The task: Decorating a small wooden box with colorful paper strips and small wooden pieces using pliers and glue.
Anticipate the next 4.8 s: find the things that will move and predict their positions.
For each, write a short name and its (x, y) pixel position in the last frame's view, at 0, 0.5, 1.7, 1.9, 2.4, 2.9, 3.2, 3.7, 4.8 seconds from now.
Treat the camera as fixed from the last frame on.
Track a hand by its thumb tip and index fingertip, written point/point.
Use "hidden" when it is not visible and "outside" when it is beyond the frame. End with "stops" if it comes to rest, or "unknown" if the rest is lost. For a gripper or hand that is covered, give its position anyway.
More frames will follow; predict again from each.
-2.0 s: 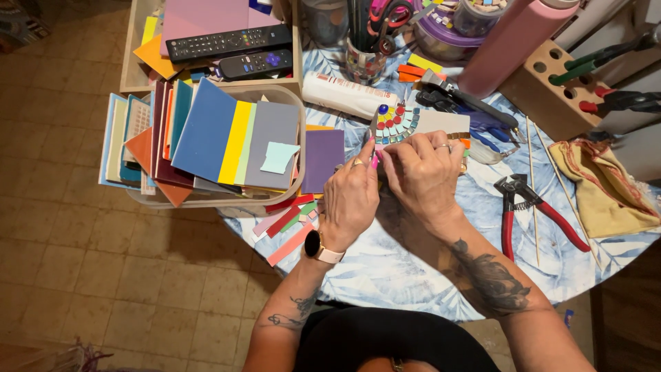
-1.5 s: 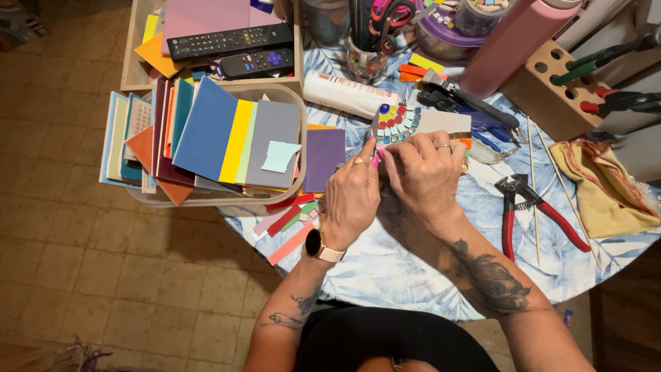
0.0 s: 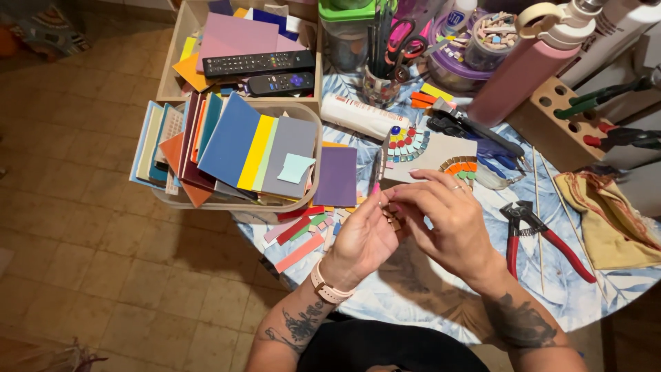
small pink tile with beige back: (393, 220) (392, 216) hidden hidden hidden hidden hidden hidden (393, 196)
left hand: (374, 188)/(403, 185) (377, 188)/(406, 175) (355, 183)/(358, 197) (365, 177)/(367, 192) (387, 179)/(381, 161) (390, 180)/(385, 161) (390, 180)/(385, 162) (362, 173)/(364, 161) (339, 163)/(403, 151)
right hand: (398, 206)/(391, 198) (416, 199)/(405, 199) (404, 173)/(405, 170) (407, 173)/(408, 166) (408, 173)/(414, 172) (407, 171)/(411, 168) (406, 170)/(410, 167) (406, 170)/(409, 167) (407, 186)/(407, 175)

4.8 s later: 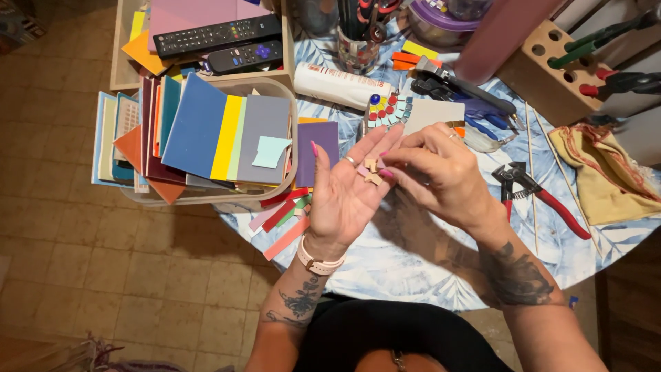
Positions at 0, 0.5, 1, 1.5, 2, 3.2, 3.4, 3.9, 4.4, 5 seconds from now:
small pink mosaic tile: (381, 163) (393, 142) (392, 140) (390, 138) (390, 137) hidden hidden (389, 137) stops
small pink mosaic tile: hidden hidden hidden hidden hidden hidden (383, 162) (403, 140) (400, 140) (398, 134)
small pink tile with beige back: (373, 178) (336, 176) hidden hidden hidden (374, 173) (378, 172) (349, 175) stops
left hand: (310, 147)/(381, 127) (294, 157)/(323, 153) (309, 155)/(331, 156) (309, 155)/(329, 157) (309, 156)/(329, 158) (300, 154)/(376, 120) (306, 152)/(383, 118) (304, 158)/(343, 146) (303, 157)/(332, 157) (302, 156)/(331, 158)
right hand: (387, 166)/(385, 154) (398, 145)/(400, 138) (401, 143)/(403, 141) (398, 141)/(400, 139) (399, 140)/(399, 139) (400, 162)/(398, 145) (393, 167)/(388, 154) (410, 138)/(414, 136) (411, 143)/(411, 140) (406, 140)/(412, 137)

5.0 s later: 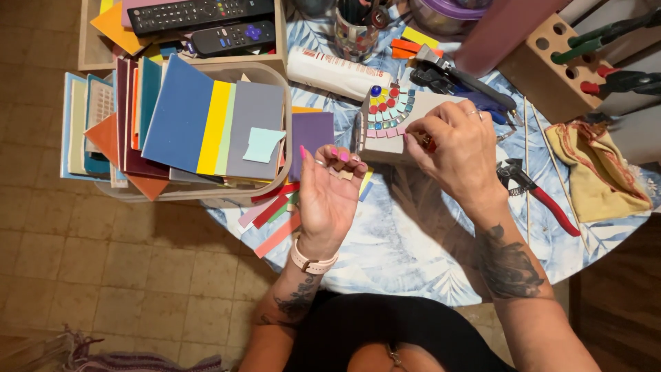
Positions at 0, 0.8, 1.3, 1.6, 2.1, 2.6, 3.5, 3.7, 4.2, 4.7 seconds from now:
small pink mosaic tile: hidden hidden (387, 167) (387, 171) (385, 181) (423, 124) (414, 124) stops
small pink tile with beige back: (345, 175) (357, 174) (380, 164) (380, 165) (378, 164) (351, 168) stops
left hand: (300, 151)/(331, 155) (296, 155)/(350, 135) (310, 150)/(383, 106) (313, 147)/(384, 107) (311, 145)/(381, 106) (299, 150)/(350, 124) (291, 154)/(342, 128) stops
right hand: (410, 137)/(416, 133) (412, 132)/(416, 124) (395, 173)/(397, 160) (391, 177)/(399, 171) (385, 190)/(389, 177) (427, 129)/(430, 120) (421, 130)/(423, 118) (423, 130)/(427, 119) (419, 129)/(424, 120) (417, 130)/(421, 119)

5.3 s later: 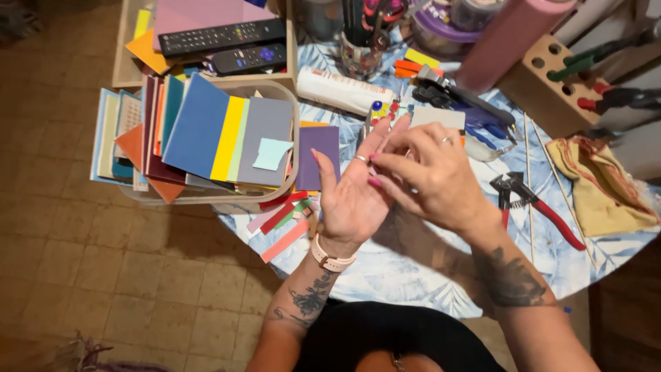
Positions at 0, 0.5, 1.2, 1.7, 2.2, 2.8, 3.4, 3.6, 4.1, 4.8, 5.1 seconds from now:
small pink mosaic tile: (372, 168) (406, 153) (427, 119) (418, 122) (417, 128) (415, 128) (414, 128) hidden hidden hidden hidden
small pink mosaic tile: hidden hidden (351, 171) (347, 170) (346, 171) (346, 170) (346, 170) (367, 165) (380, 156) (398, 144) (399, 144)
small pink tile with beige back: (362, 178) (376, 179) (358, 178) (356, 178) (354, 179) (354, 178) (353, 178) (372, 174) (376, 180) (380, 188) (380, 189)
left hand: (315, 150)/(389, 119) (317, 154)/(378, 128) (298, 160)/(357, 131) (295, 162)/(352, 131) (294, 163)/(350, 131) unknown
right hand: (373, 177)/(376, 157) (408, 153)/(407, 147) (427, 123)/(429, 121) (422, 123)/(422, 118) (426, 129)/(425, 124) (426, 127)/(422, 123) (421, 130)/(423, 124) (414, 144)/(415, 130) (381, 177)/(382, 168) (403, 148)/(403, 144) (407, 143)/(407, 140)

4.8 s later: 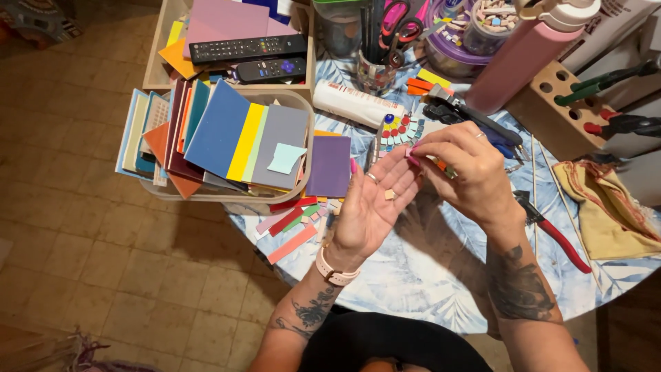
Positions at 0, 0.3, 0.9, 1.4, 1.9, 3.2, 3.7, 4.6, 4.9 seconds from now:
small pink mosaic tile: (409, 152) (410, 152) (437, 130) (438, 130) (428, 131) stops
small pink tile with beige back: (389, 194) (389, 195) (357, 189) (356, 187) (354, 190) hidden (421, 185) (429, 122) (433, 120)
left hand: (348, 162)/(402, 147) (351, 165)/(400, 148) (317, 165)/(365, 143) (316, 166)/(362, 143) (314, 168)/(359, 145) (399, 176)/(425, 154) (416, 189)/(421, 182) (356, 187)/(362, 166) (337, 183)/(346, 171)
right hand: (413, 156)/(413, 152) (417, 152)/(417, 149) (445, 132)/(438, 127) (448, 134)/(443, 126) (436, 133)/(431, 126) (421, 178)/(418, 171) (429, 194)/(423, 178) (438, 128)/(434, 115) (436, 126)/(436, 114)

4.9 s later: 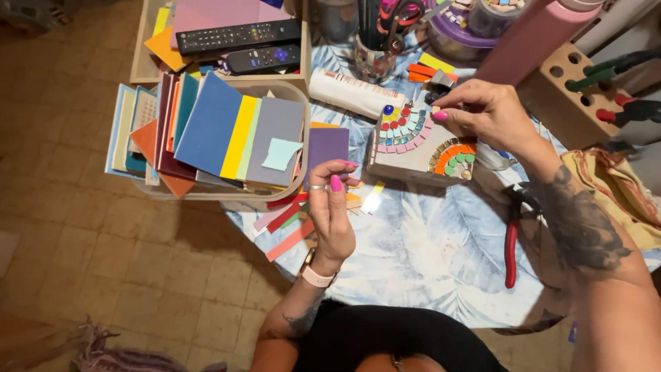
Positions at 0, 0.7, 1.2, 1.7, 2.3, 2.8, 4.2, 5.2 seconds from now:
small pink tile with beige back: (435, 110) (447, 94) (453, 90) (440, 99) (433, 115) stops
left hand: (332, 182)/(342, 167) (342, 179)/(357, 171) (341, 181)/(356, 172) (339, 181)/(357, 176) (343, 180)/(360, 178) stops
right hand: (437, 117)/(437, 103) (449, 92)/(447, 98) (456, 93)/(454, 91) (437, 102)/(440, 95) (429, 113)/(432, 113) (429, 110)/(431, 112) (437, 131)/(434, 111) (434, 143)/(432, 110)

